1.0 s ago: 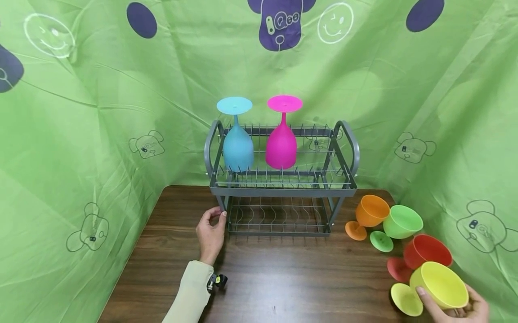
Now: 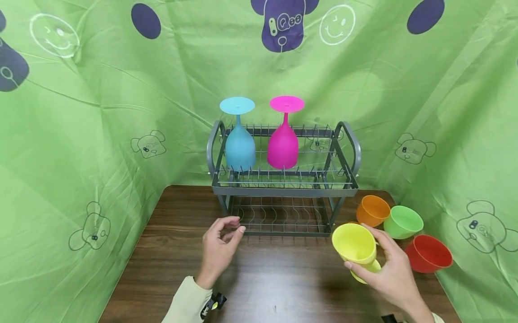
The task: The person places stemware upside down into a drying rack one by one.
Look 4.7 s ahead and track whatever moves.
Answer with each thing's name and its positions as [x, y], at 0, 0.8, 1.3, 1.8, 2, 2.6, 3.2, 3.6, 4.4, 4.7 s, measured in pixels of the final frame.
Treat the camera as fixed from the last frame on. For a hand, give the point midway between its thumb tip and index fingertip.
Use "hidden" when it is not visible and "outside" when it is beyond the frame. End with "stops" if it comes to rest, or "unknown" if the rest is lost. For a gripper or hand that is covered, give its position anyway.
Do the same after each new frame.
yellow plastic goblet: [357, 251] [310, 248] [304, 252] [304, 250] [306, 247] [301, 236] [304, 234] [311, 240] [314, 238] [317, 235]
left hand: [241, 226] [291, 248] [295, 251] [293, 249] [287, 246] [274, 239] [272, 240] [277, 244] [268, 245] [254, 240]
right hand: [355, 247] [300, 253] [290, 257] [291, 251] [292, 245] [311, 239] [315, 241] [313, 245] [317, 243] [320, 239]

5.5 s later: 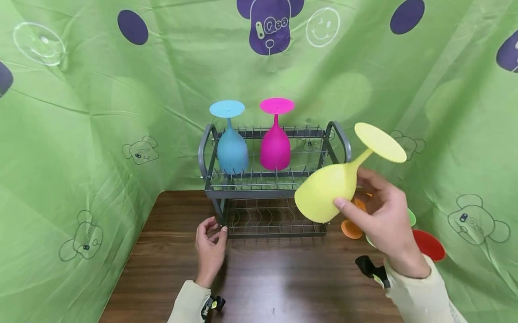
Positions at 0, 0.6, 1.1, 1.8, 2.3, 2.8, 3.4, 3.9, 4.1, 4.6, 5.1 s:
yellow plastic goblet: [338, 183] [336, 132] [326, 129] [317, 137] stops
right hand: [341, 186] [336, 131] [327, 125] [318, 137] [319, 139] [319, 138] [357, 143] [398, 177] [412, 192] [433, 226] [445, 242]

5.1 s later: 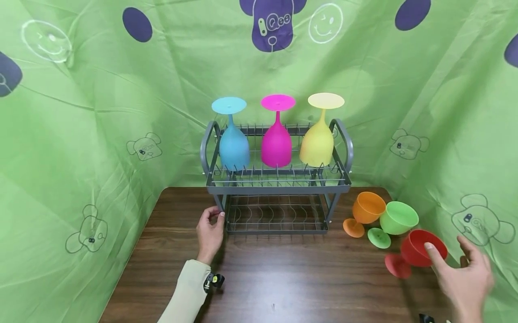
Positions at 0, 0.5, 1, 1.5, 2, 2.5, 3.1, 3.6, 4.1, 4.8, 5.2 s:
red plastic goblet: [416, 252] [411, 248] [413, 246] [412, 246] [402, 241] [365, 236] [336, 237] [309, 247] [300, 254] [293, 252] [295, 248]
left hand: [219, 212] [219, 212] [219, 212] [219, 212] [218, 213] [220, 225] [247, 235] [275, 248] [287, 253] [283, 251] [279, 249]
right hand: [447, 242] [439, 248] [431, 251] [431, 251] [418, 247] [377, 241] [341, 240] [306, 251] [292, 258] [284, 258] [290, 253]

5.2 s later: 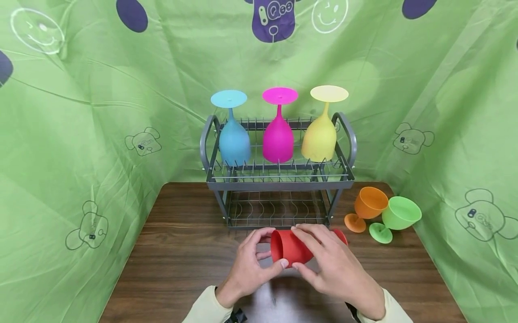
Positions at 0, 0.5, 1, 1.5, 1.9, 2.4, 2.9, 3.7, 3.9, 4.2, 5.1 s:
red plastic goblet: [298, 248] [299, 241] [299, 235] [305, 238] [303, 239] [299, 235] [290, 230] [269, 218] [265, 214] [258, 209] [246, 206]
left hand: [280, 246] [275, 242] [272, 240] [275, 244] [272, 243] [269, 239] [250, 229] [217, 211] [215, 207] [219, 205] [221, 207]
right hand: [292, 250] [307, 244] [314, 242] [313, 241] [310, 240] [306, 237] [296, 233] [270, 219] [264, 214] [258, 208] [244, 204]

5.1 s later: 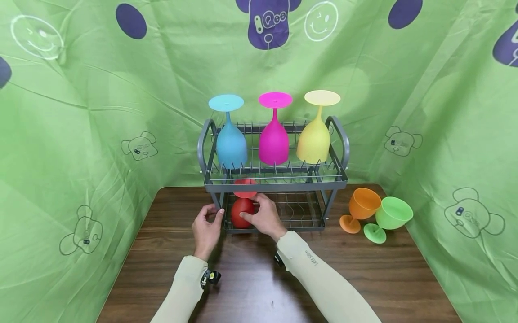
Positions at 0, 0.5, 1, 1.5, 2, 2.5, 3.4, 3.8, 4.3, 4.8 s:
right hand: [241, 206] [239, 209] [239, 209] [255, 209] [302, 217] [362, 226] [405, 217] [401, 213] [401, 215] [401, 220]

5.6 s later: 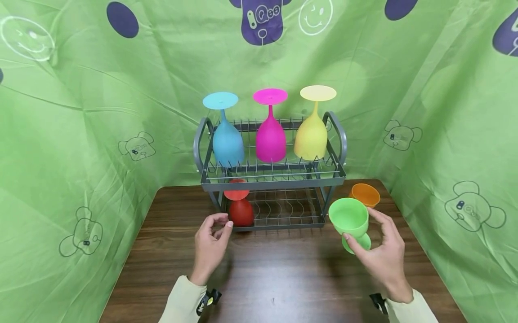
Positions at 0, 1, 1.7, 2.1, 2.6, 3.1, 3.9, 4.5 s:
green plastic goblet: [350, 223] [297, 246] [285, 249] [290, 243] [290, 234] [285, 227] stops
left hand: [228, 221] [279, 245] [276, 244] [273, 241] [265, 237] [259, 235] [256, 237] [254, 238]
right hand: [357, 224] [290, 249] [278, 252] [281, 246] [296, 238] [302, 235] [301, 229] [291, 232]

